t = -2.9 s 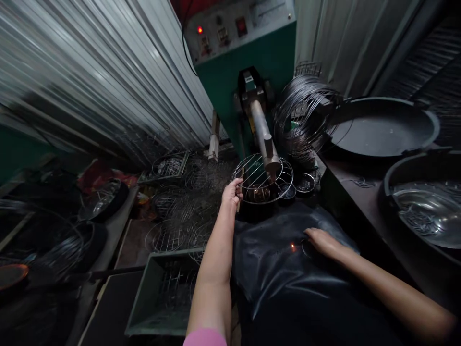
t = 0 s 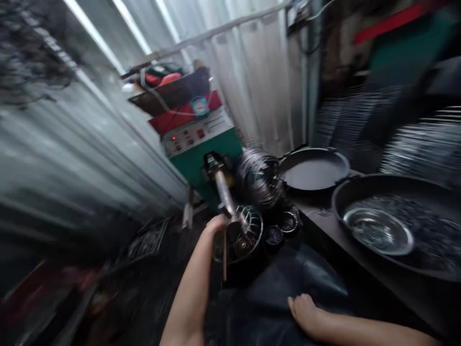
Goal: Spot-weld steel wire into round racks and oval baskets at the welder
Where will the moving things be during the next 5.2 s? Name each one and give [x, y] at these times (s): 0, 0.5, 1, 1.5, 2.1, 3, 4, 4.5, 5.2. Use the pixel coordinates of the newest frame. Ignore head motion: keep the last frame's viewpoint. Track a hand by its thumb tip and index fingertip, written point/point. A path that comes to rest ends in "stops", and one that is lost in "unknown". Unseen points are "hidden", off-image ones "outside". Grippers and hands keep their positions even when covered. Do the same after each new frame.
steel wire basket: hidden hidden [244, 228] [242, 232] [248, 243] [251, 246] stops

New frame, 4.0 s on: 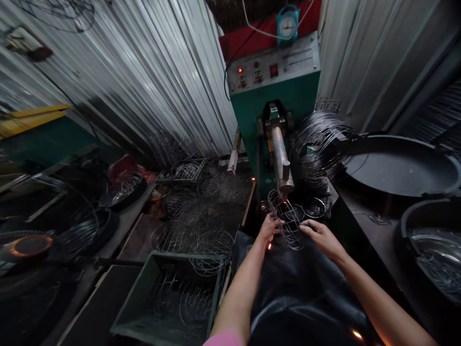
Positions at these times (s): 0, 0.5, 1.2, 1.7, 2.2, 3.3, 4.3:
left hand: [284, 220]/[277, 213] [281, 217]/[276, 215] [278, 212]/[279, 215] [278, 231]/[271, 212] [292, 238]/[281, 213] [287, 234]/[274, 208] [291, 237]/[278, 210]
right hand: [299, 224]/[298, 229] [293, 214]/[293, 218] [296, 215]/[296, 218] [303, 232]/[301, 230] [299, 222]/[299, 225] [289, 207]/[288, 209] [299, 224]/[299, 226]

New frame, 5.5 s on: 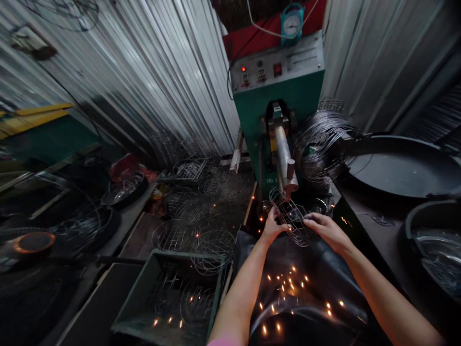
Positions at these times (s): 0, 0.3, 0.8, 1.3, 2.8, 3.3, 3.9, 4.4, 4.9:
right hand: [302, 219]/[301, 220] [308, 224]/[307, 224] [310, 224]/[309, 224] [308, 222]/[306, 222] [298, 211]/[297, 213] [300, 213]/[297, 214] [305, 221]/[304, 222] [304, 222]/[304, 225] [298, 215]/[299, 218]

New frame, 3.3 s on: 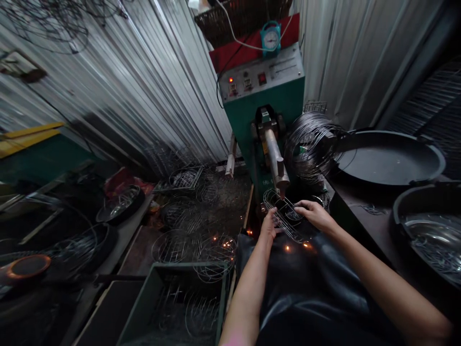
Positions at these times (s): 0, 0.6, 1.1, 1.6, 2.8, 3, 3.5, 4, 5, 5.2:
left hand: [274, 208]/[279, 213] [281, 222]/[272, 212] [275, 212]/[279, 214] [274, 212]/[278, 214] [284, 227]/[272, 209] [287, 225]/[278, 208] [288, 220]/[278, 208] [289, 222]/[275, 209] [286, 217]/[274, 206] [284, 217]/[273, 206]
right hand: [294, 209]/[293, 211] [300, 217]/[300, 218] [299, 218]/[299, 220] [293, 211]/[294, 215] [299, 222]/[300, 226] [298, 222]/[299, 227] [294, 214]/[295, 218] [297, 218]/[296, 219] [292, 210]/[291, 212] [292, 210]/[291, 211]

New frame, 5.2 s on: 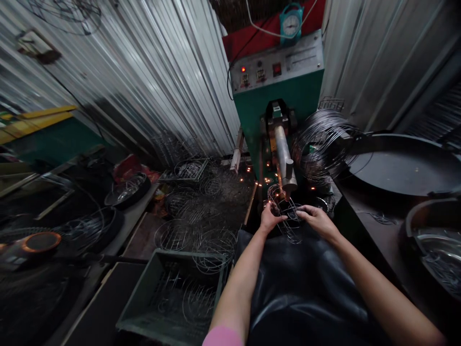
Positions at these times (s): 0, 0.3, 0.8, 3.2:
steel wire basket: [285, 214] [288, 219] [286, 215] [225, 238]
left hand: [287, 218]/[276, 206] [288, 219]/[277, 210] [287, 213]/[278, 208] [195, 249]/[223, 230]
right hand: [296, 213]/[294, 214] [301, 223]/[301, 225] [295, 207]/[294, 210] unknown

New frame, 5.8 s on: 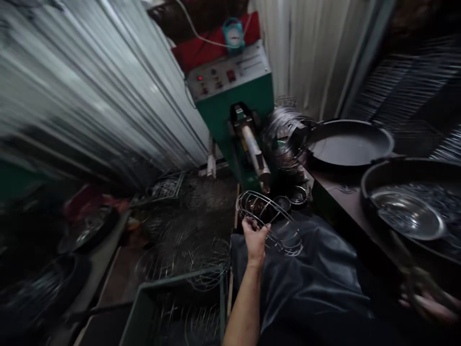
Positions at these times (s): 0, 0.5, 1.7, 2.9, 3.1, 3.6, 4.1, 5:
steel wire basket: [269, 222] [260, 226] [272, 250] [273, 240] [272, 241] [272, 243] [272, 242] [268, 252]
long dark-handled metal hand tool: hidden [315, 245] hidden [319, 244] [314, 248] [317, 262] [314, 259] [305, 267]
left hand: [268, 223]/[253, 219] [260, 228]/[244, 225] [271, 254]/[258, 248] [275, 245]/[261, 241] [273, 246]/[259, 243] [273, 248]/[259, 246] [273, 248]/[258, 245] [268, 257]/[255, 251]

